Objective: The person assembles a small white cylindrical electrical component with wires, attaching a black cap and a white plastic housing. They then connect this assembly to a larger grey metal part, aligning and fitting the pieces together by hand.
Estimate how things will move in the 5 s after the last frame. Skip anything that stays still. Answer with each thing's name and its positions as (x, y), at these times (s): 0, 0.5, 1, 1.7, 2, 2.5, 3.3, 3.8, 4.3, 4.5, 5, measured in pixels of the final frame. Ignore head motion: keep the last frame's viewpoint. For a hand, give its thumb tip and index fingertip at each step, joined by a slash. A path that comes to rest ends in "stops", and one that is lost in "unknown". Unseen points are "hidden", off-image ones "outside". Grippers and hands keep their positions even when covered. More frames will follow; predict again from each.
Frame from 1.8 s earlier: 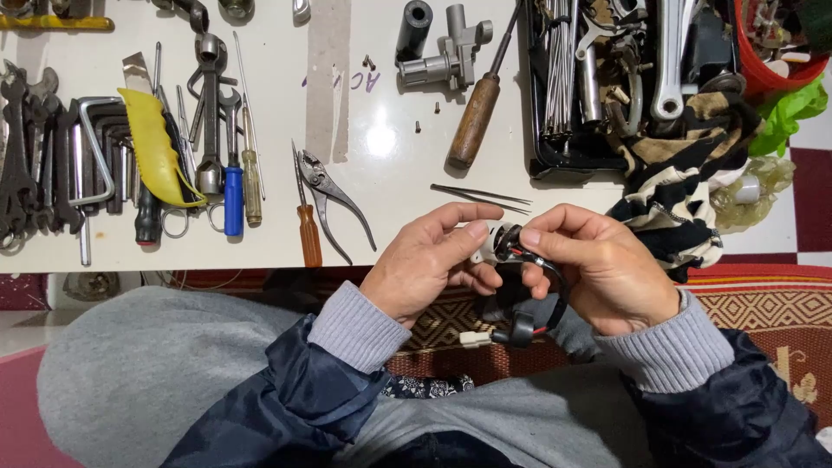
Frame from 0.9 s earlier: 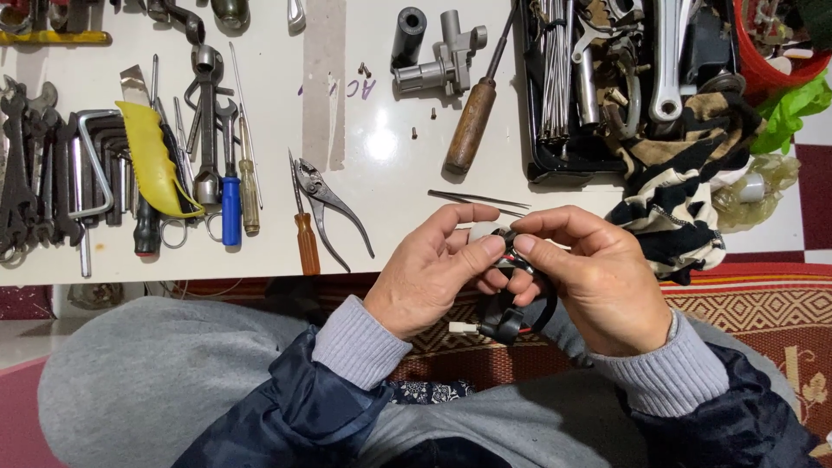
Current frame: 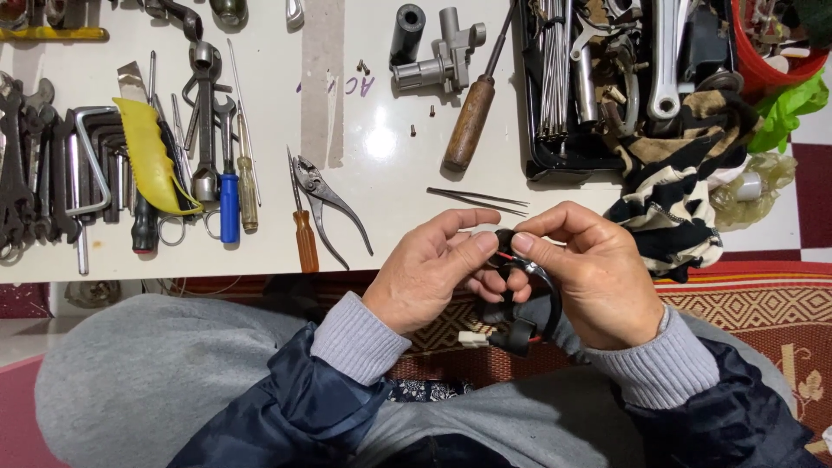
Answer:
white cylindrical switch with black cap and wires: (501, 244) (499, 241) (493, 244) (494, 244) (485, 237) (489, 230) (494, 244) (491, 245) (480, 230) (483, 232) (487, 239)
left hand: (486, 242)/(499, 217) (485, 234)/(503, 221) (483, 231)/(490, 221) (483, 238)/(488, 218) (491, 246)/(487, 215) (489, 248)/(501, 205) (496, 265)/(509, 213) (492, 262)/(492, 212) (477, 241)/(480, 207) (480, 239)/(486, 207) (494, 265)/(493, 206)
right hand: (524, 244)/(522, 237) (529, 239)/(521, 230) (525, 262)/(518, 253) (518, 266)/(509, 244) (518, 268)/(518, 234) (518, 263)/(512, 236) (522, 259)/(511, 240) (515, 258)/(506, 241) (504, 258)/(499, 225) (504, 261)/(502, 234) (509, 259)/(505, 235)

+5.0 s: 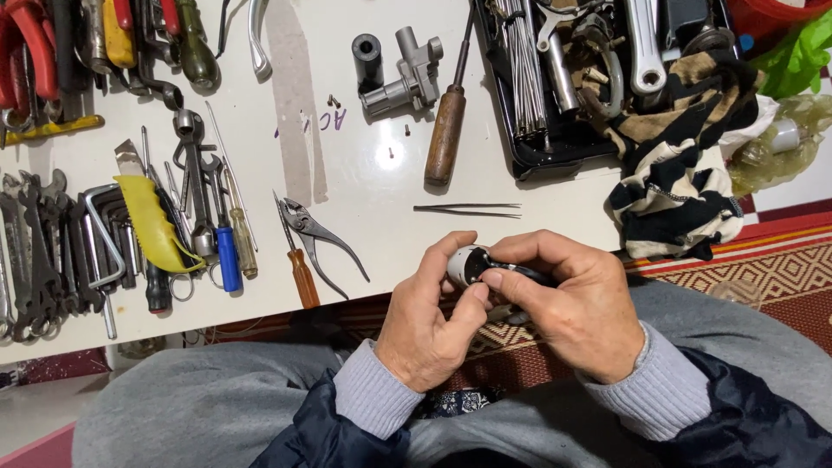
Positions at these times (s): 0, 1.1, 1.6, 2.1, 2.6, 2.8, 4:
white cylindrical switch with black cap and wires: (469, 265) (483, 284) (487, 281) (486, 282) (486, 275) (486, 275) (480, 275)
left hand: (477, 291)/(472, 232) (482, 312)/(479, 260) (477, 306)/(476, 253) (473, 311)/(485, 263) (484, 304)/(485, 254) (485, 305)/(484, 255) (474, 294)/(486, 254)
right hand: (494, 282)/(489, 259) (513, 294)/(491, 256) (514, 304)/(493, 260) (513, 304)/(494, 265) (520, 299)/(516, 275) (516, 295)/(501, 260) (500, 292)/(496, 273)

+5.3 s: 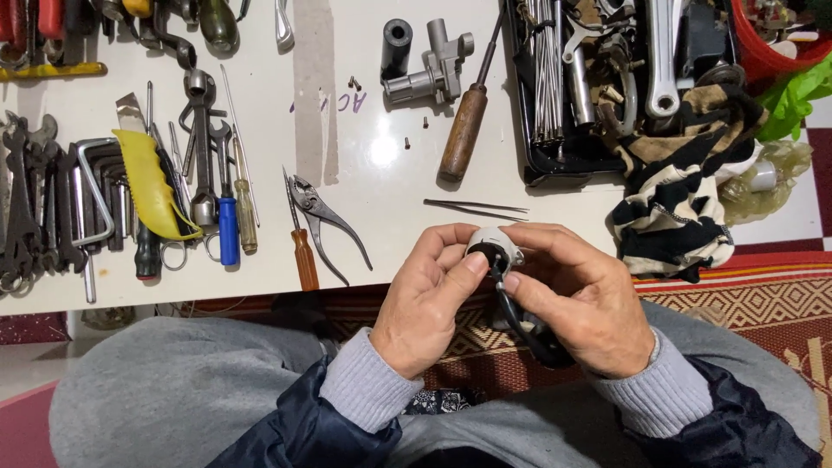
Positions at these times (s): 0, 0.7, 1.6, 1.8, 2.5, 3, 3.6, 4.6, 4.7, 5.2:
left hand: (476, 265)/(484, 236) (483, 273)/(489, 229) (470, 255)/(470, 220) (474, 257)/(473, 220) (480, 267)/(475, 231) (488, 267)/(488, 222) (491, 271)/(491, 227) (480, 283)/(482, 243) (477, 282)/(482, 242) (472, 276)/(477, 239)
right hand: (515, 288)/(503, 236) (515, 290)/(502, 231) (533, 321)/(514, 235) (518, 307)/(510, 225) (510, 270)/(506, 234) (516, 275)/(512, 238) (524, 276)/(515, 241) (519, 285)/(514, 252) (516, 285)/(512, 254) (508, 286)/(508, 235)

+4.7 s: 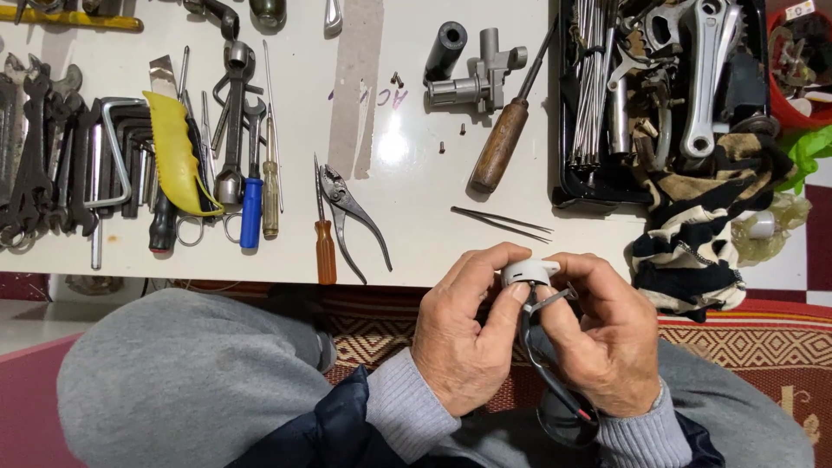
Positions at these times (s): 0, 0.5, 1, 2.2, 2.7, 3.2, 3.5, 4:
left hand: (515, 293)/(525, 253) (505, 286)/(512, 248) (507, 287)/(512, 258) (522, 285)/(521, 227) (517, 293)/(529, 238) (520, 299)/(529, 241) (521, 285)/(537, 242) (513, 289)/(535, 251)
right hand: (546, 299)/(544, 268) (539, 300)/(544, 248) (544, 297)/(541, 267) (547, 306)/(555, 247) (546, 303)/(556, 257) (552, 303)/(561, 251) (554, 303)/(547, 249) (546, 311)/(542, 265)

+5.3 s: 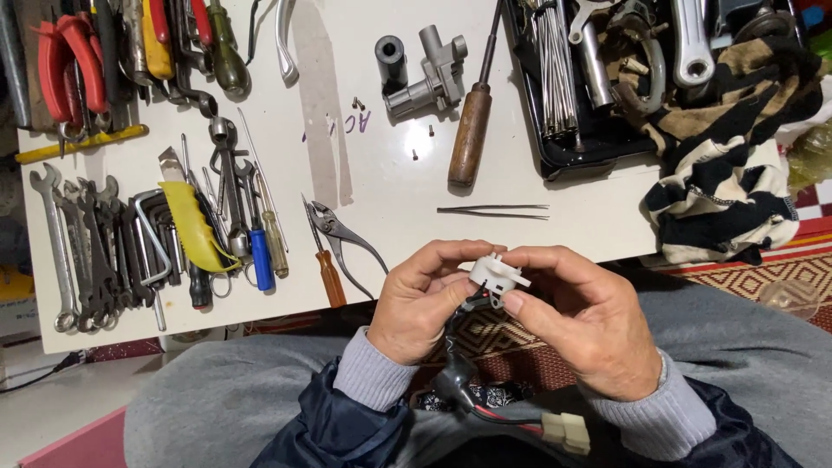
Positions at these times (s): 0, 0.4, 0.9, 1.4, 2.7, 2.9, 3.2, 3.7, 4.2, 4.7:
white cylindrical switch with black cap and wires: (495, 276) (496, 272) (491, 268) (481, 273) (496, 266) (495, 263) (490, 265) (489, 273) (495, 281) (510, 296)
left hand: (474, 290)/(483, 249) (475, 287)/(483, 247) (469, 272)/(474, 238) (477, 275)/(478, 244) (508, 297)/(490, 242) (501, 293)/(486, 237) (492, 306)/(481, 244) (498, 316)/(469, 260) (501, 324)/(479, 259) (511, 344)/(488, 280)
right hand: (513, 309)/(504, 263) (511, 302)/(505, 258) (514, 284)/(496, 251) (520, 270)/(489, 261) (522, 269)/(505, 249) (525, 270)/(507, 252) (526, 271)/(502, 272) (528, 274)/(500, 280) (521, 278)/(489, 257) (544, 287)/(511, 280)

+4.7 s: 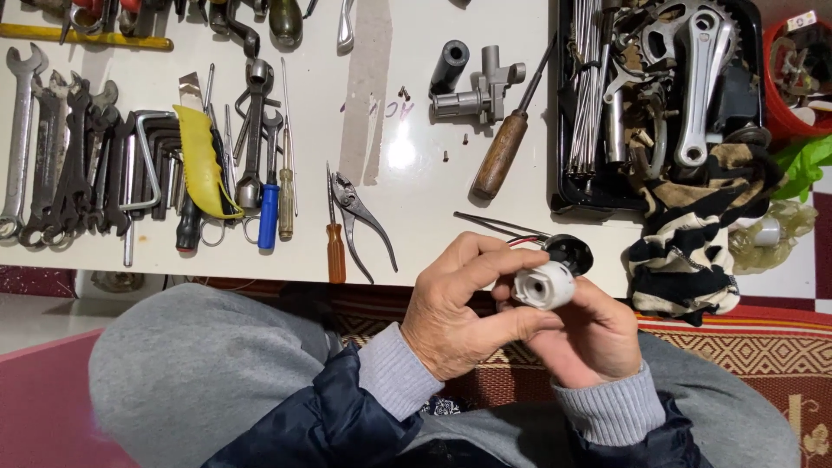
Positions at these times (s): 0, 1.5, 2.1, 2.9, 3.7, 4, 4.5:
white cylindrical switch with black cap and wires: (543, 285) (423, 159) (349, 109) (335, 106) (416, 144) (434, 146) (456, 154)
small orange-handled screwdriver: (333, 227) (333, 227) (374, 228) (426, 228) (497, 208) (503, 214) (502, 222)
left hand: (546, 326)/(541, 262) (395, 140)/(415, 136) (303, 86)/(345, 81) (286, 83)/(337, 87) (390, 126)/(406, 125) (426, 149)/(427, 123) (462, 178)/(455, 143)
right hand: (566, 285)/(538, 274) (478, 234)/(464, 219) (331, 261)/(341, 220) (429, 261)/(427, 211) (527, 244)/(509, 200) (518, 242)/(496, 206) (512, 241)/(508, 213)

